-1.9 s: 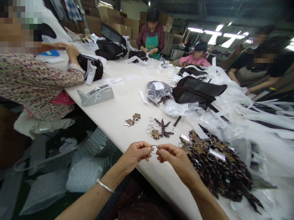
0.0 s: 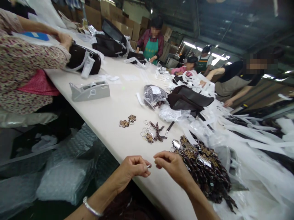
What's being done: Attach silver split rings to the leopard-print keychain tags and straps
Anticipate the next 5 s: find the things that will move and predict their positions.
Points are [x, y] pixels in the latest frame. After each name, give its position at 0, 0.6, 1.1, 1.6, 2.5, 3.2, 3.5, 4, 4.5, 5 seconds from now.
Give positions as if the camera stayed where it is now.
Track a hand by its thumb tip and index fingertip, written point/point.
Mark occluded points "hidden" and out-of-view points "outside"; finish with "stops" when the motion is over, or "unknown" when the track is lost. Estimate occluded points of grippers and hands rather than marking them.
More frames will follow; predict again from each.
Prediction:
silver split ring: [149, 166] [133, 150] [135, 150] [135, 149] [137, 155] [159, 174] [161, 177] [155, 173] [154, 171] [153, 171]
leopard-print flower tag: [150, 138] [149, 136] [153, 147] [151, 148] [157, 150] [177, 179] [172, 182] [166, 174] [165, 172] [164, 170]
left hand: [149, 168]/[146, 171] [135, 153]/[133, 157] [136, 152]/[134, 156] [136, 152]/[133, 156] [139, 154]/[133, 159] [158, 174]/[157, 176] [159, 177]/[159, 180] [154, 173]/[155, 178] [152, 173]/[153, 177] [150, 173]/[152, 177]
right hand: [157, 159]/[155, 160] [149, 137]/[148, 134] [151, 140]/[151, 142] [150, 136]/[149, 137] [157, 159]/[155, 148] [172, 179]/[171, 174] [166, 184]/[166, 180] [159, 175]/[159, 175] [159, 174]/[158, 173] [158, 171]/[156, 171]

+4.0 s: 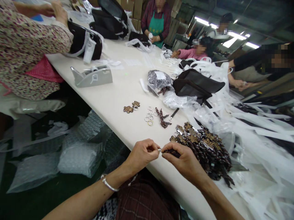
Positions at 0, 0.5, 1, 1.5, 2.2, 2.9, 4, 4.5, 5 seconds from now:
silver split ring: [160, 150] [159, 149] [157, 150] [149, 140] [145, 137] [165, 150] [192, 171] hidden hidden
leopard-print flower tag: [170, 152] [169, 151] [167, 150] [153, 142] [148, 138] hidden [182, 175] hidden hidden
dark braided strap: [162, 119] [162, 119] [162, 119] [162, 120] [162, 122] hidden [190, 173] hidden hidden
left hand: [158, 152]/[159, 155] [157, 152]/[157, 155] [155, 151]/[156, 155] [146, 142]/[147, 145] [144, 137]/[142, 141] [164, 151]/[161, 154] [179, 172]/[179, 171] [151, 145]/[151, 147] [131, 112]/[133, 109]
right hand: [163, 153]/[162, 153] [163, 152]/[162, 151] [161, 151]/[160, 150] [163, 124]/[162, 126] [165, 106]/[164, 106] [170, 152]/[166, 150] [200, 172]/[198, 178] [187, 134]/[183, 133] [159, 123]/[158, 122]

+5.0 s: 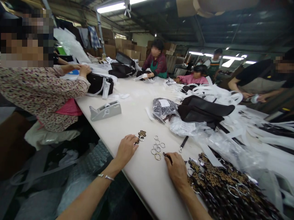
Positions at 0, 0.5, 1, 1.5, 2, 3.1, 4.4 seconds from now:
leopard-print tags with ring: [139, 137] [140, 138] [163, 197] outside outside outside outside
left hand: [137, 144]/[139, 140] [140, 137]/[140, 141] [172, 190]/[170, 197] outside outside outside outside
right hand: [167, 157]/[166, 155] [167, 156]/[167, 152] [177, 218]/[171, 189] outside outside outside outside

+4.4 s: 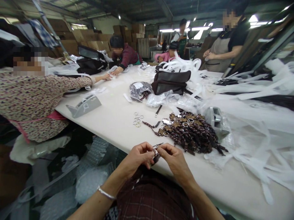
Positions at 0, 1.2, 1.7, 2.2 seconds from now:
left hand: [155, 152]/[153, 153] [156, 153]/[158, 157] [153, 175]/[158, 171] [158, 171]/[162, 174]
right hand: [158, 149]/[157, 152] [158, 149]/[160, 152] [161, 145]/[163, 148] [161, 149]/[162, 151]

